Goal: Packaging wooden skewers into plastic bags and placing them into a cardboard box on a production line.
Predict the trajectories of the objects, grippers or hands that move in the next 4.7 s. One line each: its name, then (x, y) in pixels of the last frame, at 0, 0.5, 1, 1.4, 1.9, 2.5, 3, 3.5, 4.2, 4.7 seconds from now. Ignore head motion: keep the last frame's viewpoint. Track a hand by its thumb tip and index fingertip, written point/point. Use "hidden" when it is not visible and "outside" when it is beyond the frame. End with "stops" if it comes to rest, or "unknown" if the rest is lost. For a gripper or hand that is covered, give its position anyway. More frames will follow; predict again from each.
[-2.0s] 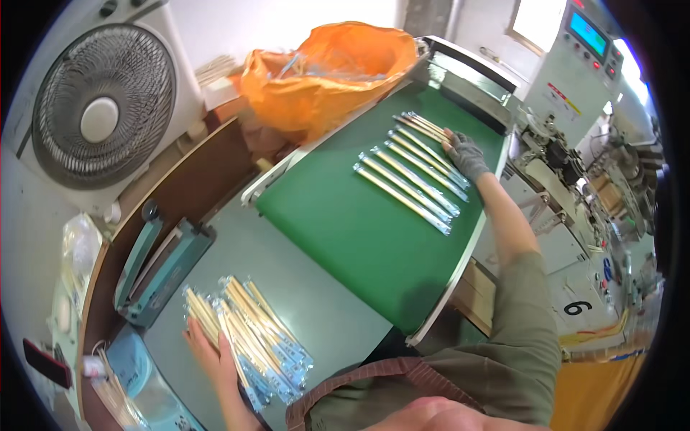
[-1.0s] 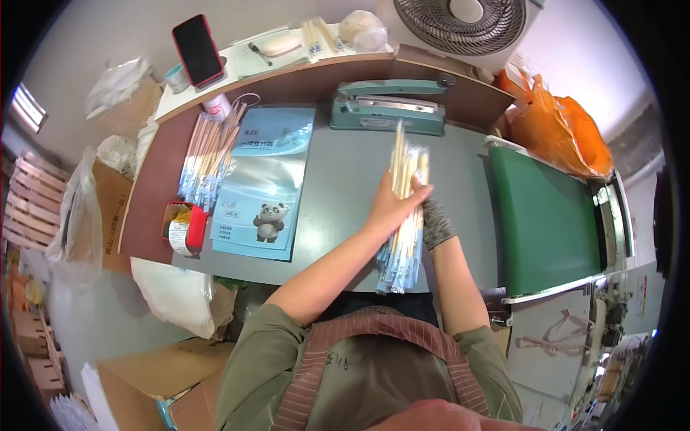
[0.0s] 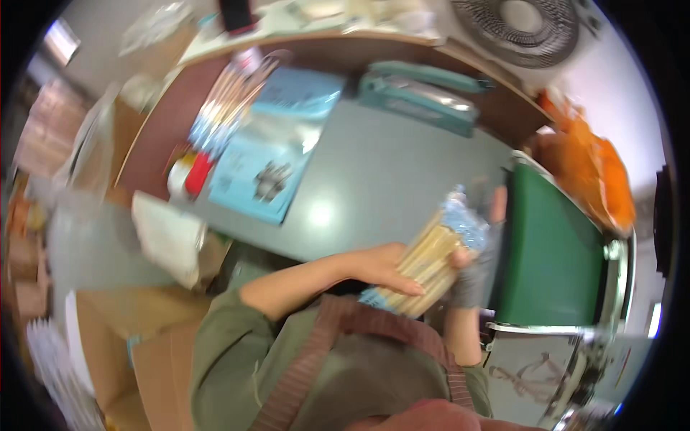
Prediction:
bundle of wrapped wooden skewers: (426, 259) (378, 294) (369, 294) (378, 302) (404, 324) (383, 303) (408, 250) (425, 252) (465, 256) (415, 158)
blue panda plastic bag: (278, 140) (282, 143) (283, 141) (282, 141) (315, 128) (377, 185) (403, 205) (456, 306) (483, 214) (406, 158)
left hand: (416, 297)/(428, 268) (264, 182)/(256, 178) (264, 176)/(259, 171) (255, 178)/(255, 174) (311, 166)/(312, 162) (387, 244)/(399, 233) (380, 270)/(386, 238) (371, 270)/(413, 261) (482, 149)/(476, 127) (347, 197)/(368, 189)
right hand: (454, 245)/(481, 195) (412, 250)/(400, 240) (404, 247)/(392, 238) (412, 255)/(401, 245) (440, 278)/(430, 264) (386, 238)/(382, 230) (420, 269)/(432, 262) (499, 314)/(503, 300) (565, 170)/(562, 195) (427, 228)/(425, 206)

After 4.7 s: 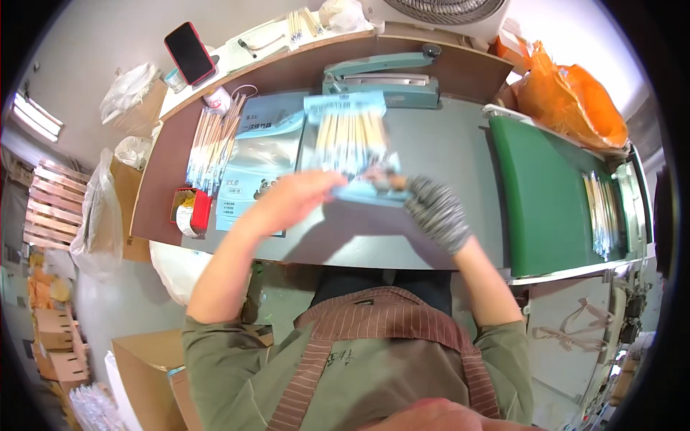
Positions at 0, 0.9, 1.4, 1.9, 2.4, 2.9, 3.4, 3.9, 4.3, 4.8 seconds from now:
bundle of wrapped wooden skewers: (351, 142) (431, 165) stops
blue panda plastic bag: (351, 145) (427, 173) stops
left hand: (324, 198)/(339, 185) (443, 267)/(462, 239) (417, 281)/(435, 289) (413, 283)/(434, 288) stops
right hand: (407, 204)/(399, 184) (577, 271)/(580, 279) (581, 268)/(576, 269) stops

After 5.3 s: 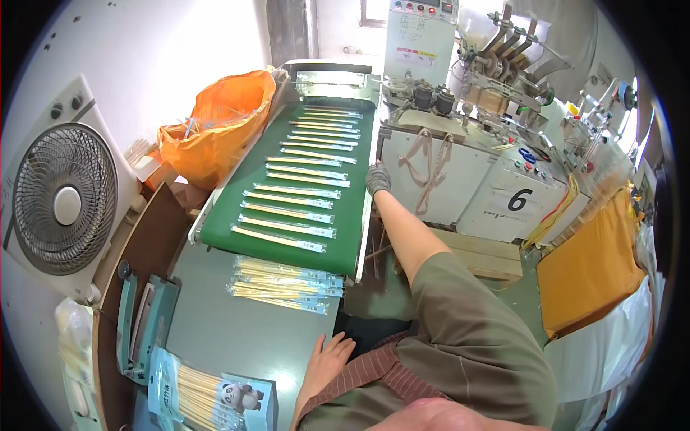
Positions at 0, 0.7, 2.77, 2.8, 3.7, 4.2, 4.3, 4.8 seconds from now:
bundle of wrapped wooden skewers: (286, 284) (286, 284) (257, 328) (256, 329) (255, 320) (264, 318) (270, 327) (251, 310)
left hand: (345, 359)/(352, 343) (312, 331)/(293, 318) (263, 346)/(230, 341) (264, 346)/(231, 339) (261, 318)/(228, 326) (219, 320)/(214, 335) (221, 314)/(221, 323) (281, 320)/(198, 311)
right hand: (372, 162)/(375, 161) (329, 179)/(323, 168) (362, 124)/(370, 113) (361, 122)/(368, 112) (272, 299)/(250, 275) (241, 292)/(243, 275) (236, 313)/(238, 304) (253, 330)/(209, 276)

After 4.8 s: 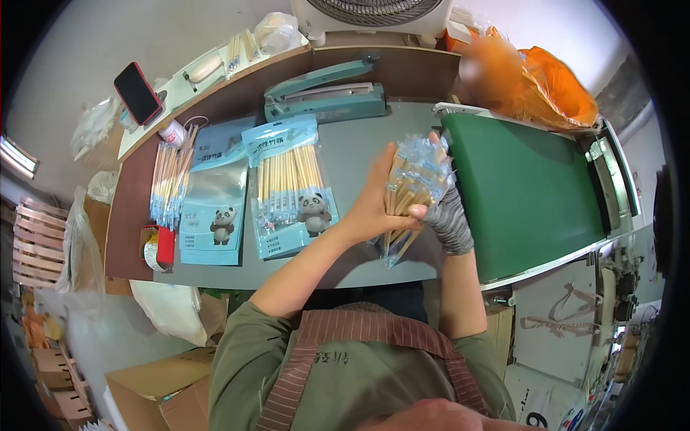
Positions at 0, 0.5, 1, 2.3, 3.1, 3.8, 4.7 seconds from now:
bundle of wrapped wooden skewers: (413, 194) (415, 227) (371, 287) (405, 313) (439, 338) (386, 292) (404, 280)
blue panda plastic bag: (216, 194) (216, 194) (216, 194) (204, 187) (364, 185) (386, 196) (417, 254)
left hand: (420, 228)/(391, 142) (408, 251)/(407, 182) (386, 267)/(395, 270) (177, 165)/(180, 161) (359, 228)/(357, 226) (383, 224)/(385, 218) (350, 307)/(353, 292)
right hand: (414, 207)/(432, 140) (392, 252)/(426, 161) (399, 232)/(380, 229) (392, 248)/(381, 252) (416, 278)/(404, 275) (369, 229)/(370, 222) (411, 307)/(404, 295)

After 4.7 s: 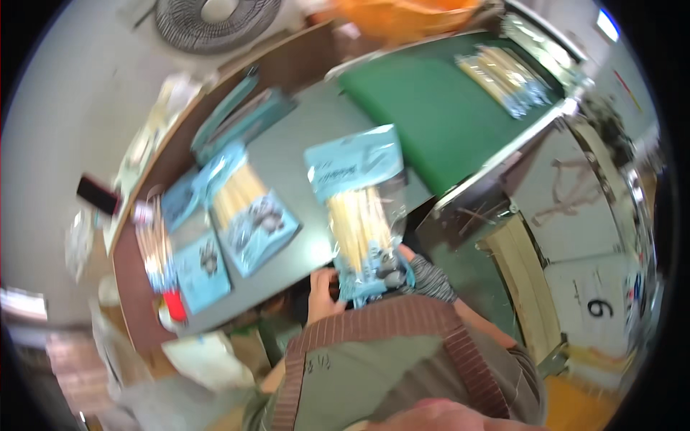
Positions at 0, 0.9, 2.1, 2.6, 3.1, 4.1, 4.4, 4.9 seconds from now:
bundle of wrapped wooden skewers: (361, 237) (164, 185) (238, 218) stops
blue panda plastic bag: (361, 210) (166, 191) (239, 222) stops
few loose wrapped skewers: hidden hidden (480, 68) (577, 76) (558, 187) hidden hidden hidden
single wrapped skewer pair: hidden hidden hidden hidden hidden (412, 114) (466, 88) hidden
left hand: (340, 288)/(334, 273) (137, 210)/(127, 193) (307, 217)/(304, 194) (320, 213)/(316, 184) (350, 220)/(339, 188) (350, 199)/(339, 178) (351, 194)/(340, 168) (167, 239)/(158, 231)
right hand: (393, 260)/(383, 252) (197, 191)/(191, 184) (477, 53)/(479, 56) unknown

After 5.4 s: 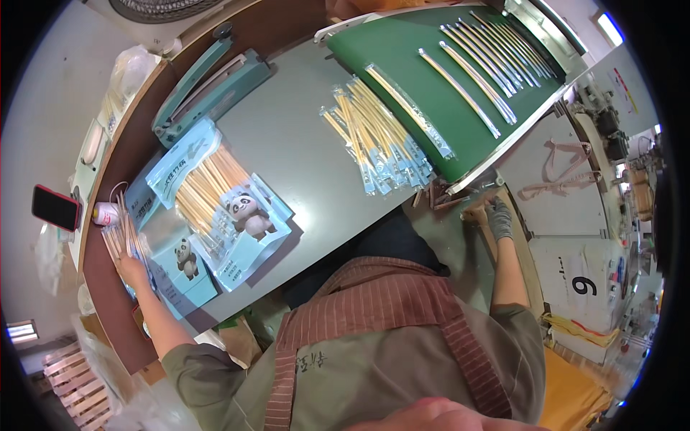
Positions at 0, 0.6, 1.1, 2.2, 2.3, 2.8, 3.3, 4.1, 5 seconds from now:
bundle of wrapped wooden skewers: (376, 138) (376, 138) (376, 138) (376, 138) (376, 138) (376, 138) (356, 138) (336, 142) (338, 151)
small handful of wrapped skewers: (125, 239) (136, 243) (116, 272) (314, 129) (314, 129) (314, 129) hidden hidden hidden
left hand: (131, 260)/(124, 258) (137, 289)/(132, 283) (125, 274)/(120, 280) (153, 194)/(145, 182) (143, 235)/(138, 228) (127, 233)/(134, 239) (350, 105)/(306, 102) (330, 153)/(286, 138) (304, 116)/(291, 115)
right hand: (486, 200)/(490, 197) (461, 205)/(460, 197) (448, 208)/(442, 199) (453, 224)/(447, 219) (450, 218)/(444, 212) (442, 206)/(451, 190) (373, 176)/(385, 138) (528, 66)/(541, 63) (323, 120)/(345, 99)

